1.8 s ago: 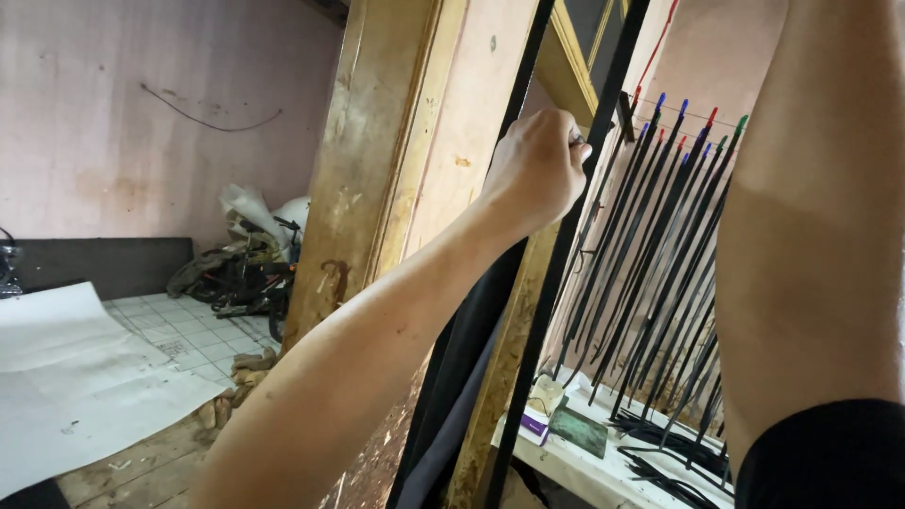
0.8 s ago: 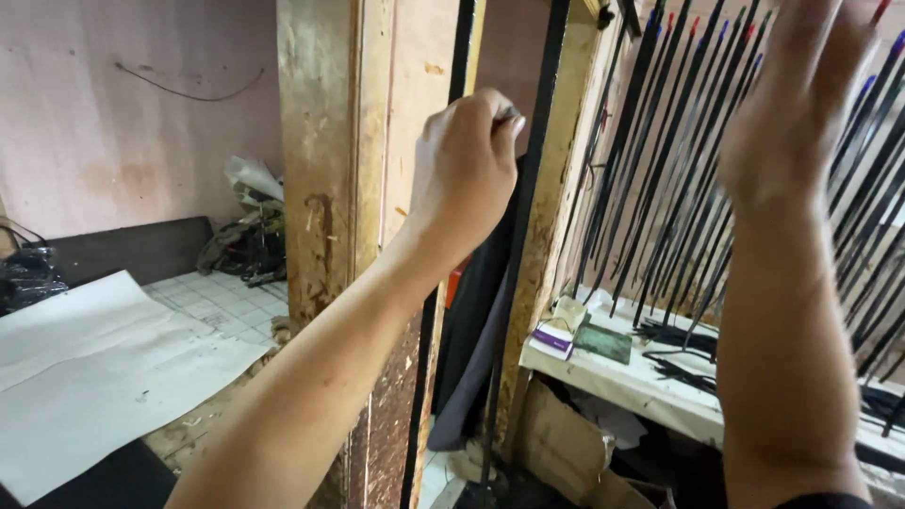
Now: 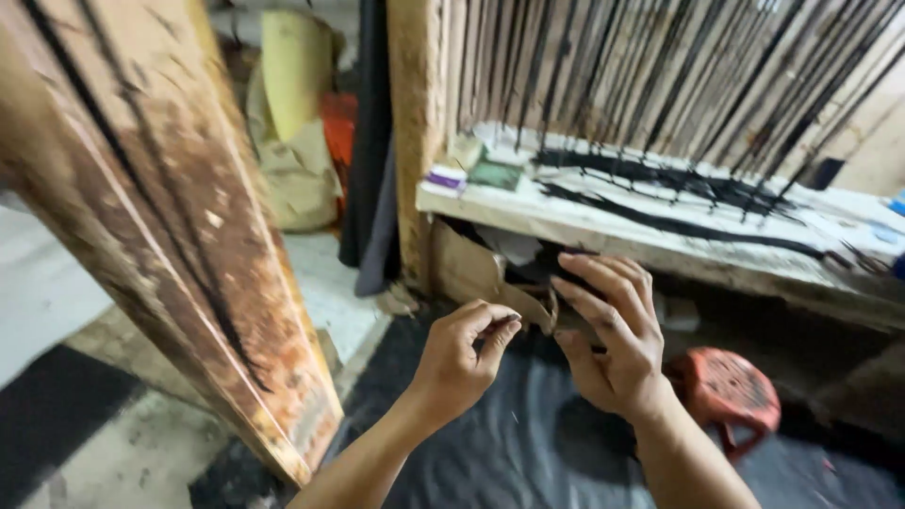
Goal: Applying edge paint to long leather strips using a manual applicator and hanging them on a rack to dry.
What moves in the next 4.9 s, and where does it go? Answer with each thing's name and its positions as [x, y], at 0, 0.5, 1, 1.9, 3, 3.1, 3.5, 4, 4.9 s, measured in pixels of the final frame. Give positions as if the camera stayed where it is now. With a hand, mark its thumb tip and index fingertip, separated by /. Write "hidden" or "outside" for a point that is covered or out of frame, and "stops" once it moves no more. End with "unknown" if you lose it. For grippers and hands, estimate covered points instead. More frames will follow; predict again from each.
left hand: [517, 320]/[518, 318] [759, 423]/[761, 432] [848, 349]/[846, 351] outside outside outside outside outside outside
right hand: [560, 329]/[553, 281] [772, 442]/[776, 408] [839, 359]/[820, 350] [849, 407]/[813, 425] outside outside outside [898, 273]/[898, 282] outside

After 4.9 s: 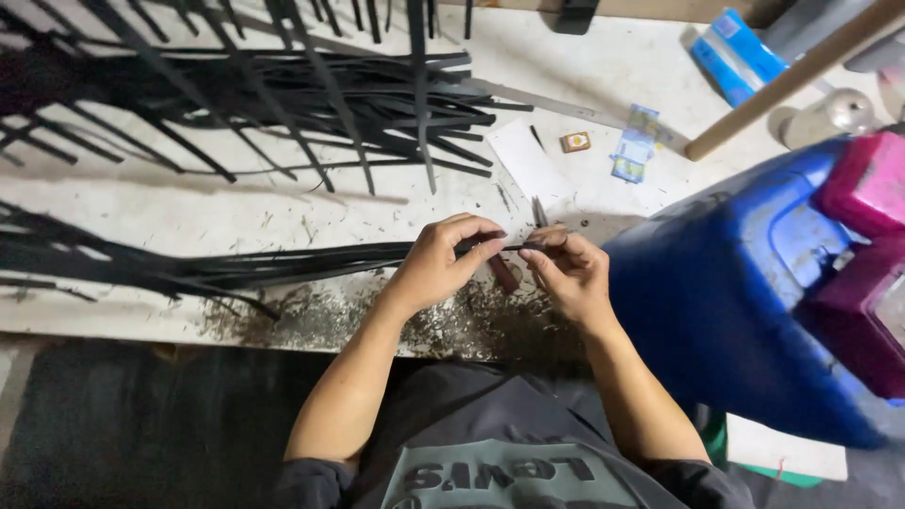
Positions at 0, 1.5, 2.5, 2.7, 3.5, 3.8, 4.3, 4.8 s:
long black leather strip: [474, 245] [643, 270] [644, 299] [646, 296] [665, 328] [677, 328] [680, 322] [689, 307]
left hand: [499, 238]/[506, 238] [619, 223]/[616, 209] [608, 304]/[625, 279] [611, 292]/[626, 272] [651, 331]/[670, 312] [638, 319]/[657, 304] [665, 322]/[686, 303] [635, 292]/[651, 280]
right hand: [523, 253]/[539, 248] [655, 299]/[661, 293] [674, 329]/[685, 315] [685, 329]/[695, 315] [690, 349]/[708, 339] [714, 362]/[736, 349] [696, 340]/[709, 326] [737, 344]/[750, 335]

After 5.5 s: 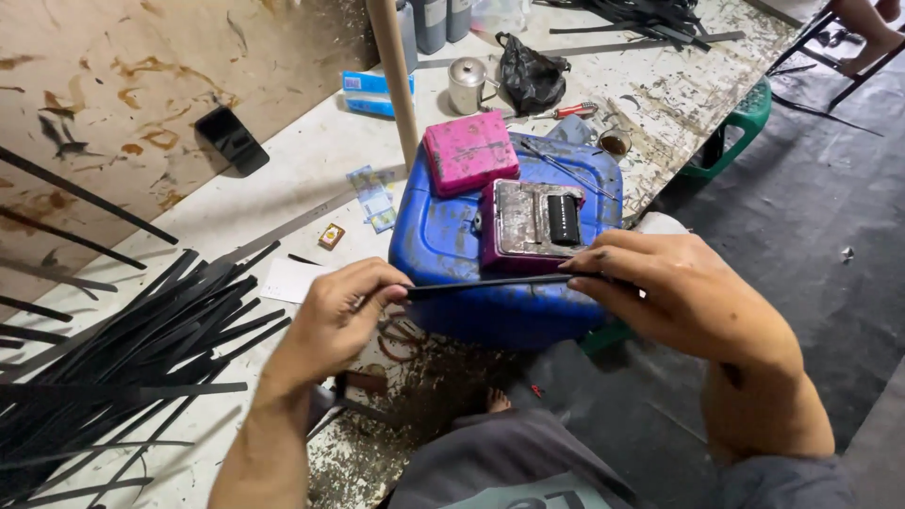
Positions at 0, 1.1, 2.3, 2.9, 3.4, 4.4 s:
long black leather strip: [481, 284] [534, 209] [554, 210] [559, 207] [567, 217] [576, 217]
left hand: [409, 291]/[419, 292] [518, 209]/[519, 197] [539, 211]/[533, 209] [550, 222]/[547, 225] stops
right hand: [567, 289]/[565, 277] [566, 206]/[561, 206] [579, 216]/[582, 211] [581, 213]/[572, 209] [592, 223]/[585, 212] [599, 222]/[599, 219]

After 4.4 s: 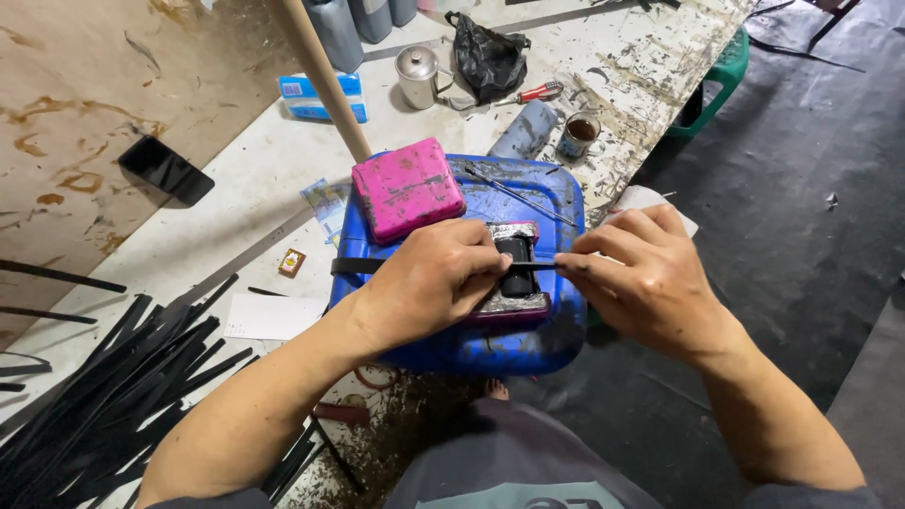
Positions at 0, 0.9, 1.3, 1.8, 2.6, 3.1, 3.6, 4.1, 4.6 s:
right hand: [556, 267]/[555, 263] [577, 268]/[574, 269] [569, 271]/[581, 274] [574, 271]/[583, 274] [534, 271]/[538, 268] [543, 276]/[551, 273] [537, 271]/[548, 269] [551, 271]/[564, 272] [552, 271]/[564, 271]

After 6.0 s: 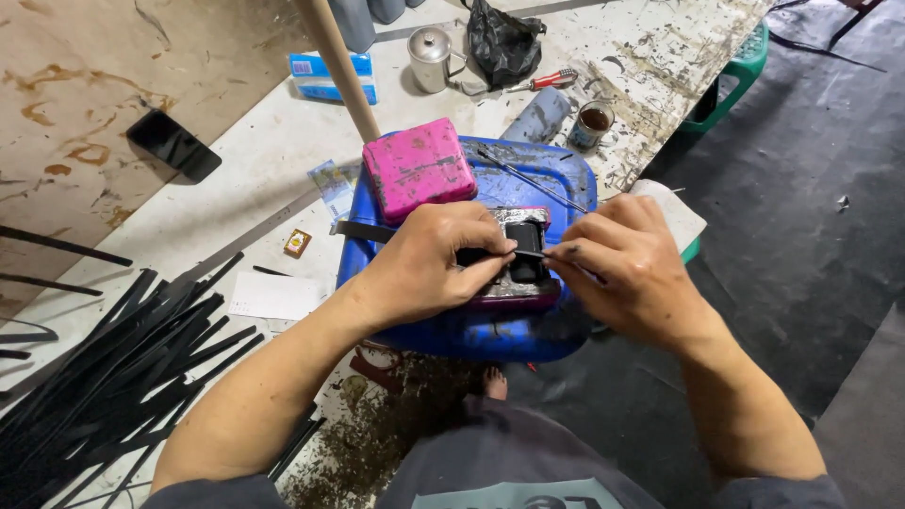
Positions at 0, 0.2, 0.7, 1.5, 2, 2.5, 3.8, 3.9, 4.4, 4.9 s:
long black leather strip: [529, 253] [541, 252] [538, 253] [544, 257] [547, 255] [544, 254] [533, 256] [535, 257] [560, 257] [575, 257]
left hand: [511, 256]/[504, 259] [510, 254]/[506, 258] [512, 255]/[505, 260] [512, 256]/[504, 260] [513, 255]/[506, 258] [511, 256]/[505, 259] [507, 262]/[502, 265] [510, 263]/[505, 263] [515, 254]/[524, 266] [540, 256]/[551, 247]
right hand: [548, 259]/[558, 258] [576, 260]/[583, 265] [565, 261]/[570, 258] [573, 261]/[591, 266] [578, 260]/[589, 263] [572, 261]/[579, 264] [557, 256]/[567, 260] [559, 254]/[570, 260] [587, 251]/[596, 258] [611, 253]/[618, 260]

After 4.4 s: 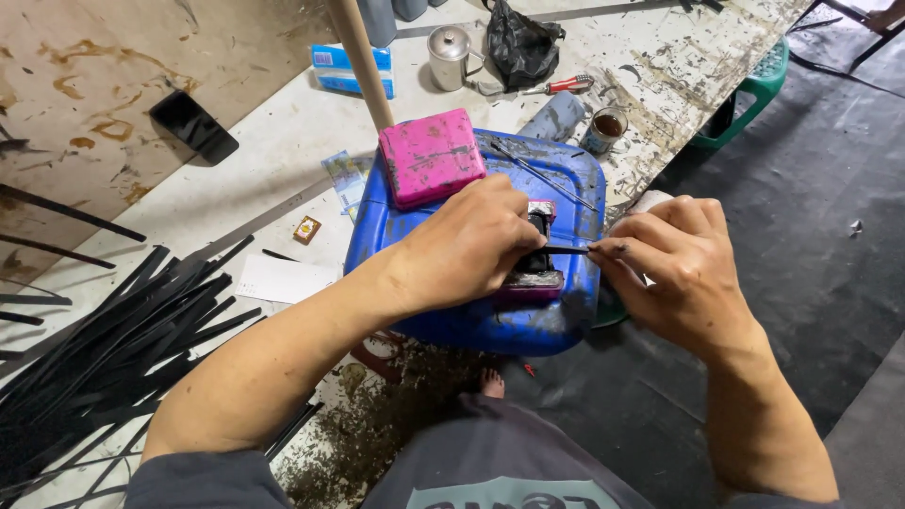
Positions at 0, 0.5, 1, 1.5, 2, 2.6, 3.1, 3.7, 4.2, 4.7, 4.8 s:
long black leather strip: [566, 250] [581, 251] [599, 253] [617, 254] [599, 282] [626, 395] outside outside outside outside outside
left hand: [522, 246]/[530, 258] [546, 249]/[557, 241] [560, 245]/[572, 235] [584, 247]/[585, 230] [559, 296]/[549, 296] [609, 392]/[600, 406] outside outside outside outside outside
right hand: [593, 247]/[601, 254] [617, 249]/[624, 257] [633, 251]/[644, 263] [649, 262]/[660, 273] [638, 305]/[640, 313] [633, 422]/[648, 430] outside outside outside outside outside

